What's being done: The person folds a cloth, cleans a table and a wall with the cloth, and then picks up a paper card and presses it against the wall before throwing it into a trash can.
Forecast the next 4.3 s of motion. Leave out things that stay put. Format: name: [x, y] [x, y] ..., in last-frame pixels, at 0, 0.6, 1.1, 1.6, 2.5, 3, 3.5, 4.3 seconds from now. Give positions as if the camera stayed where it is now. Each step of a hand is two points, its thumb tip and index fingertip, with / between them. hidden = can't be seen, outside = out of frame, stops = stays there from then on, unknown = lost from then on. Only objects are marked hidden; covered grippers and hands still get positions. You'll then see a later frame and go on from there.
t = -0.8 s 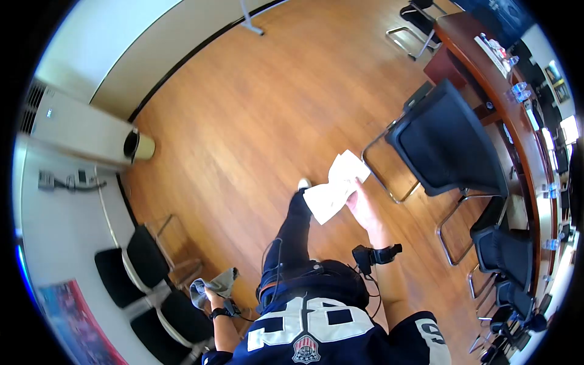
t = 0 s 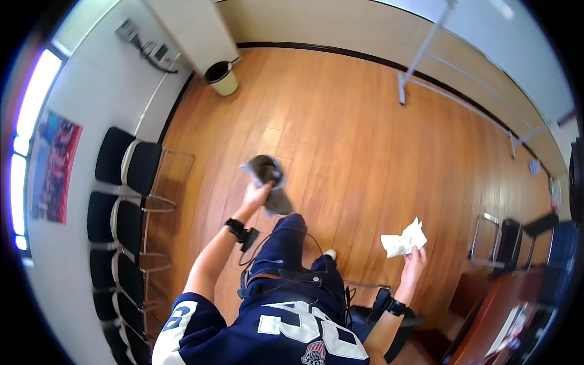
white paper card: [404, 240] [316, 92] [273, 42] [221, 46] [205, 62] hidden hidden hidden
gray cloth: [267, 179] [210, 130] [214, 115] [221, 124] [241, 46] [300, 29] [337, 50] [449, 97]
left hand: [272, 184]/[271, 181] [212, 124]/[213, 130] [216, 109]/[211, 116] [219, 120]/[215, 127] [239, 43]/[243, 48] [297, 28]/[301, 32] [332, 47]/[339, 54] [449, 94]/[447, 98]
right hand: [414, 247]/[414, 239] [324, 81]/[322, 85] [273, 37]/[274, 33] [221, 39]/[220, 39] [217, 45]/[219, 45] [218, 71]/[217, 76] [328, 42]/[344, 59] [453, 97]/[457, 102]

